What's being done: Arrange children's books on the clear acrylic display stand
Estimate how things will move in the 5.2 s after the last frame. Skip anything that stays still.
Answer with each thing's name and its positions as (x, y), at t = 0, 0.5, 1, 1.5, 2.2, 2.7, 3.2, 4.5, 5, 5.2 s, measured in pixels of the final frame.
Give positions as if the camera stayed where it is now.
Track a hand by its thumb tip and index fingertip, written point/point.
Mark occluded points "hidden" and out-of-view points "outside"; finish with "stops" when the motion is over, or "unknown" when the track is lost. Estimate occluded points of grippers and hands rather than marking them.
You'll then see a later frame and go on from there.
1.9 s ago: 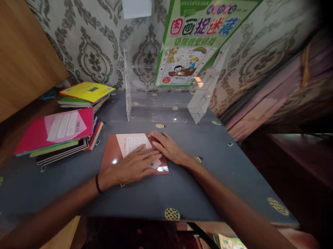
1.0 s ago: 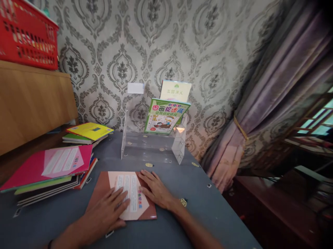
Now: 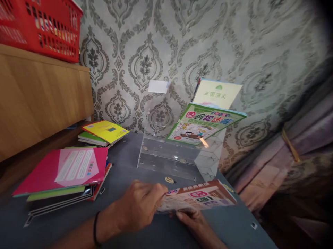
brown-bordered children's puzzle book: (194, 198) (206, 209) (246, 137) (228, 111) (207, 122) (202, 125) stops
left hand: (165, 198)/(170, 196) (165, 199)/(174, 193) (191, 133)/(182, 139) (192, 114)/(186, 119) (179, 122)/(176, 124) (177, 127)/(173, 123) (178, 128)/(174, 124) (114, 178)/(110, 157) (95, 183)/(91, 164) (102, 179)/(92, 165)
right hand: (177, 212)/(172, 217) (182, 206)/(174, 213) (234, 154)/(219, 153) (226, 125)/(220, 125) (212, 131)/(213, 130) (213, 133)/(211, 132) (215, 134)/(211, 133) unknown

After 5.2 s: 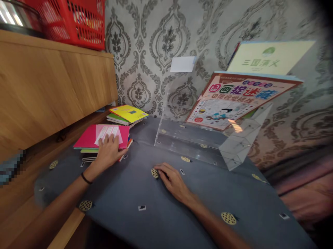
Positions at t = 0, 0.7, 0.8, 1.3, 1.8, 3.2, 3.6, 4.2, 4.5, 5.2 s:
pink children's puzzle book: (102, 136) (116, 148) (125, 155) (151, 181) stops
left hand: (125, 148)/(118, 137) (135, 164)/(134, 156) (145, 174)/(143, 163) (181, 222)/(173, 197) (145, 168)/(146, 157) (160, 180)/(165, 171) (156, 200)/(158, 187) (152, 202)/(155, 190) (139, 211)/(145, 201) (123, 213)/(130, 198)
right hand: (160, 170)/(152, 171) (158, 172)/(155, 156) (158, 173)/(156, 154) (183, 181)/(174, 175) (178, 177)/(173, 173) (171, 173)/(166, 163) (170, 175)/(164, 166) (155, 181)/(148, 174) (127, 185)/(122, 177) (119, 196)/(114, 181)

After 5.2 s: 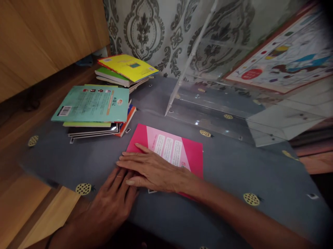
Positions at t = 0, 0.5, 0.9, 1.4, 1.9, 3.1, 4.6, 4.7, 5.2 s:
left hand: (130, 196)/(137, 181) (132, 192)/(139, 178) (133, 190)/(139, 175) (145, 154)/(146, 149) (159, 143)/(159, 134) (189, 162)/(194, 146) (172, 194)/(194, 195) (167, 190)/(184, 185) (159, 184)/(186, 182)
right hand: (123, 185)/(115, 164) (126, 169)/(123, 152) (133, 149)/(132, 133) (143, 138)/(138, 127) (172, 156)/(171, 139) (210, 152)/(197, 142) (205, 154)/(196, 145) (201, 157)/(192, 148) (192, 168)/(180, 156)

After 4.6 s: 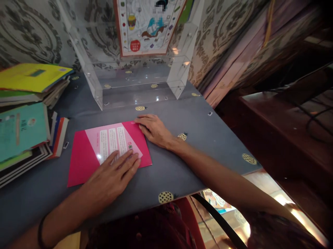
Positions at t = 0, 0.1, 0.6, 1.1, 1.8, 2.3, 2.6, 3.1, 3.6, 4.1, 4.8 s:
pink children's puzzle book: (109, 151) (109, 151) (109, 151) (97, 157) (104, 196) (91, 149) (115, 166) stops
left hand: (125, 174)/(141, 162) (120, 174)/(132, 160) (112, 174)/(129, 157) (19, 116)/(15, 78) (102, 210)/(118, 186) (51, 152)/(68, 136) (97, 152)/(96, 147) (92, 147)/(96, 139) (90, 148)/(96, 138) (92, 148)/(96, 137) (107, 146)/(111, 136)
right hand: (139, 126)/(131, 123) (135, 131)/(128, 127) (126, 145)/(119, 140) (138, 125)/(131, 103) (120, 163)/(114, 159) (153, 107)/(122, 133) (127, 140)/(127, 131) (91, 157)/(88, 136) (82, 160)/(85, 134) (103, 154)/(102, 133) (133, 128)/(124, 122)

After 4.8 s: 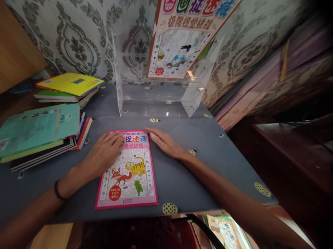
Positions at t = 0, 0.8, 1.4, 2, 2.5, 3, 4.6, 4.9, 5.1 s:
pink children's puzzle book: (128, 167) (128, 167) (128, 167) (128, 167) (127, 170) (128, 155) outside outside outside
left hand: (123, 147)/(126, 140) (150, 170)/(155, 156) (150, 217)/(163, 197) (117, 177)/(125, 161) (106, 154)/(104, 142) (113, 151)/(119, 147) outside outside outside
right hand: (149, 136)/(140, 129) (150, 137)/(140, 131) (147, 140)/(139, 132) (126, 181)/(122, 162) (123, 201)/(119, 169) (134, 175)/(129, 158) unknown

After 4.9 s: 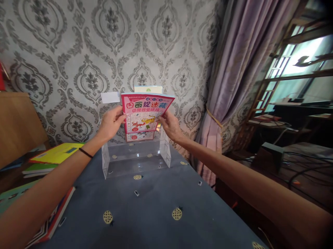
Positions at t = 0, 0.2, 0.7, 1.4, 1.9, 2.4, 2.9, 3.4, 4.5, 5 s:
pink children's puzzle book: (144, 113) (144, 113) (140, 122) stops
teal book with barcode: (13, 196) (13, 196) (13, 196) (13, 196) (13, 196) (13, 196) (13, 196) (13, 196) (4, 215) (1, 212)
left hand: (126, 116)/(130, 112) (126, 116)/(130, 112) (124, 123)/(124, 124) (125, 129)/(125, 125) (125, 131)/(126, 128) (111, 176)/(117, 164) (97, 200)/(103, 193) (78, 196)/(82, 190) (47, 208)/(56, 195) (54, 196)/(52, 193)
right hand: (159, 117)/(156, 110) (158, 117)/(155, 110) (156, 123)/(155, 123) (154, 126)/(153, 125) (153, 128)/(152, 125) (151, 139)/(151, 127) (110, 192)/(101, 188) (105, 201)/(96, 200) (105, 201)/(98, 202) (105, 202)/(98, 202)

